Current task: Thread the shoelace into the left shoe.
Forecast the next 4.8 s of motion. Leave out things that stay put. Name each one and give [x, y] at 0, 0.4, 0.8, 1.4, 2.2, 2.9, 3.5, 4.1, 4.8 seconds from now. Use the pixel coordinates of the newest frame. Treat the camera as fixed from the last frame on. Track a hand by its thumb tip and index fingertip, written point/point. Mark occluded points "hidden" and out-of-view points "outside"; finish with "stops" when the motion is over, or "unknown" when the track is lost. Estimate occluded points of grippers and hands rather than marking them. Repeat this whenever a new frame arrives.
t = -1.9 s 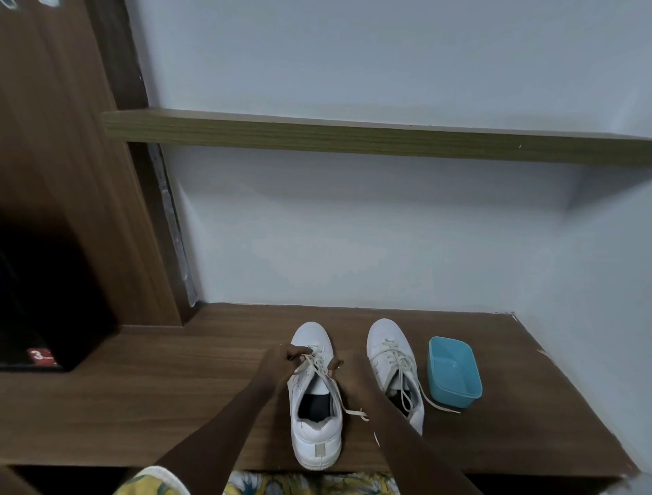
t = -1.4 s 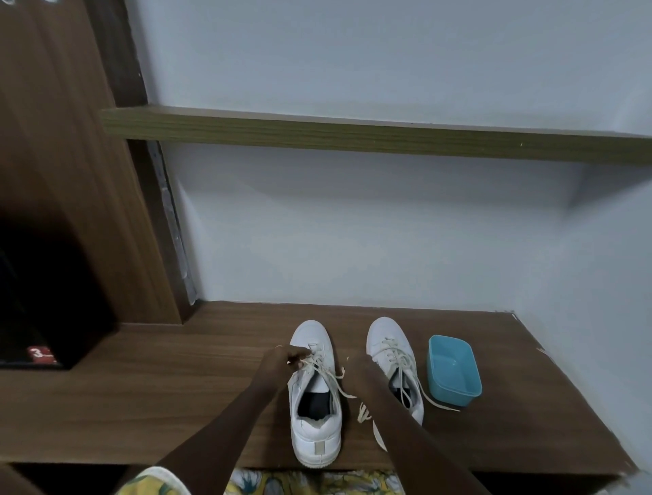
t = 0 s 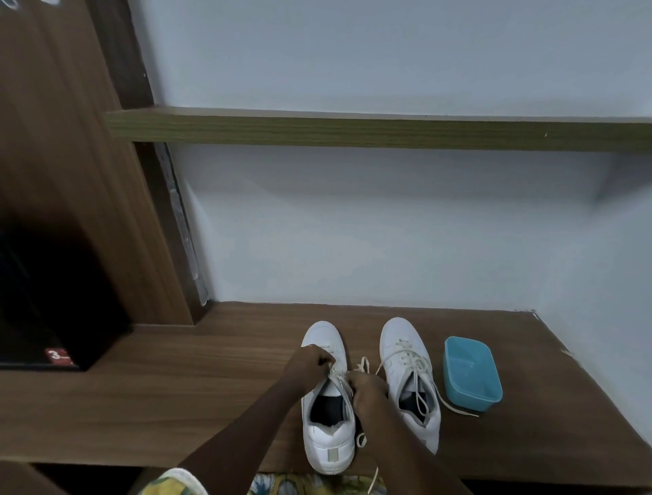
cream shoelace: [346, 382] [356, 376] [358, 352] [370, 359] [379, 376] [345, 385] [319, 374] [317, 373] [303, 377]
left hand: [323, 360]/[332, 358] [350, 338]/[354, 345] [347, 349]/[354, 355] [366, 323]/[371, 329] [351, 372]/[340, 344] [319, 369]/[316, 387] [309, 376]/[309, 395] [279, 369]/[296, 371] [272, 386]/[264, 403]
right hand: [338, 374]/[344, 379] [347, 328]/[349, 328] [366, 301]/[367, 296] [360, 301]/[361, 298] [386, 257]/[377, 253] [341, 366]/[330, 365] [327, 364]/[326, 365] [321, 378]/[336, 365] [323, 381]/[349, 364]

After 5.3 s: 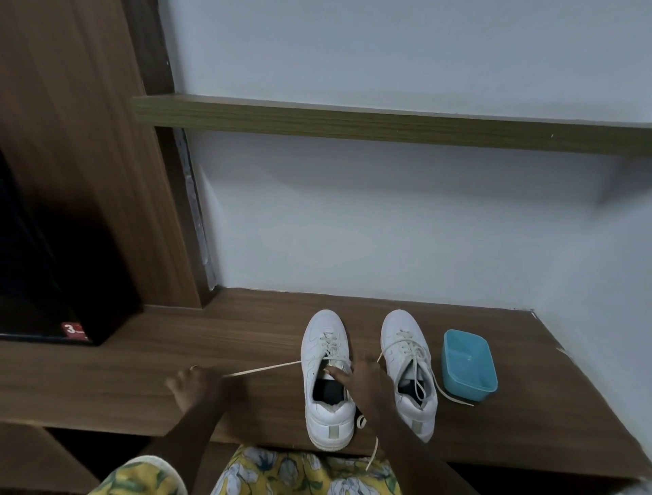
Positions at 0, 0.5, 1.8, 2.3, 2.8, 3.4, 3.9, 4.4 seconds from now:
cream shoelace: [290, 378] [277, 391] [325, 362] [333, 360] [341, 317] [335, 253] [336, 242] [340, 239]

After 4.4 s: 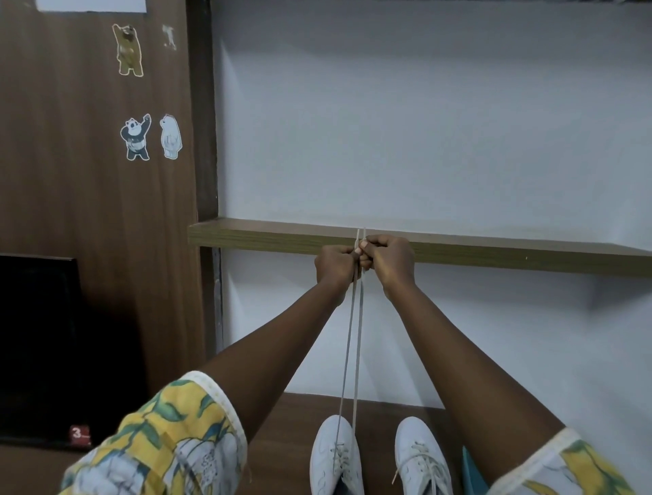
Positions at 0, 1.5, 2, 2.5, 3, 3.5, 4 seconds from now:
white sneaker (left-foot): [336, 465] outside outside outside stops
cream shoelace: [352, 347] [351, 371] [341, 420] [346, 454] [347, 466] [348, 465] [328, 456]
left hand: [358, 249]/[366, 258] [379, 264]/[388, 273] [347, 364]/[355, 368] [339, 442]/[340, 443] [366, 469]/[348, 473] outside [301, 452]/[289, 453]
right hand: [366, 243]/[361, 243] [347, 454]/[343, 455] [354, 465]/[352, 463] [357, 456]/[354, 467] [359, 469]/[360, 481] [359, 474]/[356, 479] [357, 463]/[357, 465]

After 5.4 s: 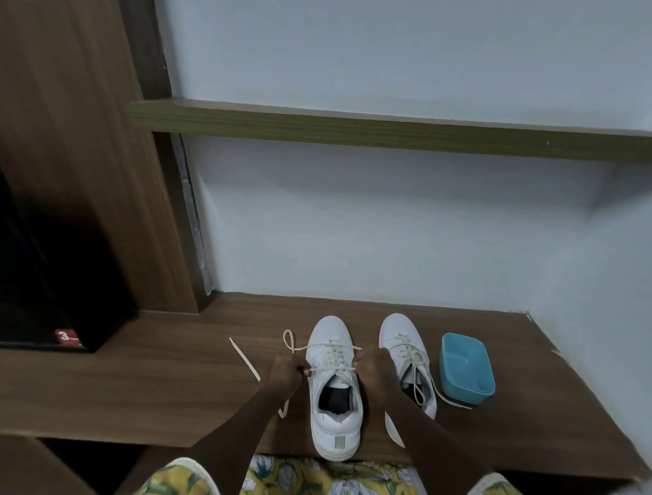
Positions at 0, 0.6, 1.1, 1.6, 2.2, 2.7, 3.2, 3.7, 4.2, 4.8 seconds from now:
cream shoelace: [329, 365] [330, 363] [333, 361] [332, 358] [346, 289] [346, 251] [346, 251] [340, 254] [309, 336] [328, 365]
left hand: [301, 367]/[305, 371] [315, 367]/[307, 373] [330, 364]/[330, 379] [310, 363]/[319, 358] [336, 209]/[345, 209] [345, 135]/[357, 138] [351, 133]/[359, 130] [336, 132]/[348, 142] [308, 254]/[308, 266] [334, 384]/[323, 375]
right hand: [361, 362]/[358, 369] [366, 362]/[366, 368] [348, 353]/[347, 355] [347, 355]/[343, 355] [356, 220]/[358, 215] [363, 147]/[357, 146] [362, 139]/[356, 150] [346, 185]/[338, 173] [348, 352]/[348, 355] [358, 366]/[348, 366]

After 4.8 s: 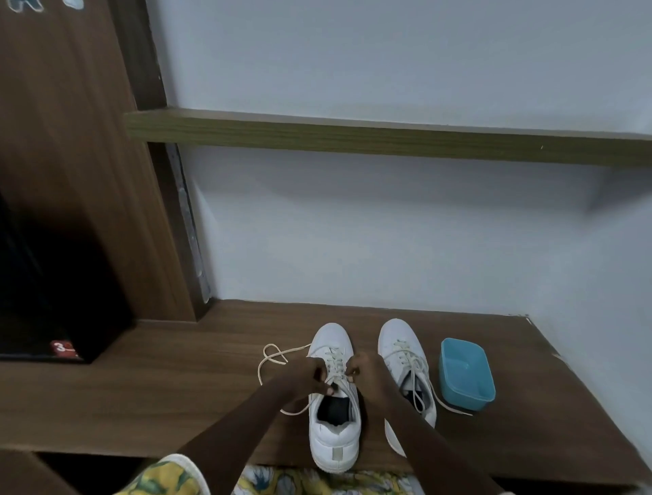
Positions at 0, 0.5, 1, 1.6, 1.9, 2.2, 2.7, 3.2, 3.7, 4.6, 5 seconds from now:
cream shoelace: [326, 373] [328, 374] [333, 356] [335, 354] [337, 353] [335, 357] stops
left hand: [333, 392]/[321, 384] [304, 381]/[313, 388] [322, 332]/[333, 339] [334, 346]/[334, 359] [343, 346]/[336, 362] [334, 342]/[328, 361] [329, 340]/[324, 360] [329, 343]/[334, 350] [330, 345]/[333, 359] [331, 343]/[337, 351] [339, 365]/[335, 376]
right hand: [356, 374]/[347, 374] [366, 375]/[359, 372] [359, 352]/[368, 352] [339, 338]/[337, 331] [339, 335]/[341, 328] [357, 348]/[347, 346] [341, 338]/[352, 348] [336, 350]/[336, 344] [357, 345]/[349, 342] [324, 352]/[331, 350] [341, 354]/[341, 350]

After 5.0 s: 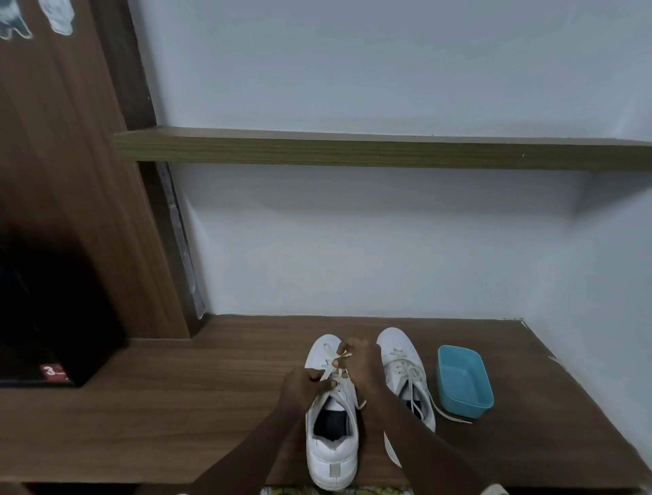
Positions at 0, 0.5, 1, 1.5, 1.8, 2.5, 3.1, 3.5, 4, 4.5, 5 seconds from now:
white sneaker (left-foot): [331, 411] [331, 411] [331, 411] [331, 411] [331, 411] [331, 411] [327, 418] [328, 413] [344, 390] [346, 368] [346, 362]
white sneaker (right-foot): [407, 394] [407, 394] [407, 394] [407, 394] [407, 394] [407, 394] [407, 394] [406, 406] [399, 397] [394, 372] [392, 364]
cream shoelace: [336, 371] [337, 376] [335, 377] [335, 376] [337, 379] [332, 388] [336, 390] [329, 391] [343, 368] [345, 350] [348, 348]
left hand: [335, 378]/[332, 389] [326, 370]/[330, 355] [327, 372]/[332, 372] [314, 366]/[317, 373] [306, 372]/[307, 401] [296, 377]/[298, 408] [345, 411]/[329, 394] [341, 479]/[335, 426] [359, 442]/[351, 407] [362, 414]/[353, 396] [355, 454]/[349, 415]
right hand: [337, 366]/[337, 362] [347, 368]/[336, 379] [340, 369]/[335, 371] [355, 371]/[348, 372] [371, 368]/[367, 365] [373, 367]/[369, 370] [397, 369]/[391, 358] [390, 420]/[397, 412] [379, 422]/[379, 407] [373, 419]/[379, 414] [367, 426]/[378, 415]

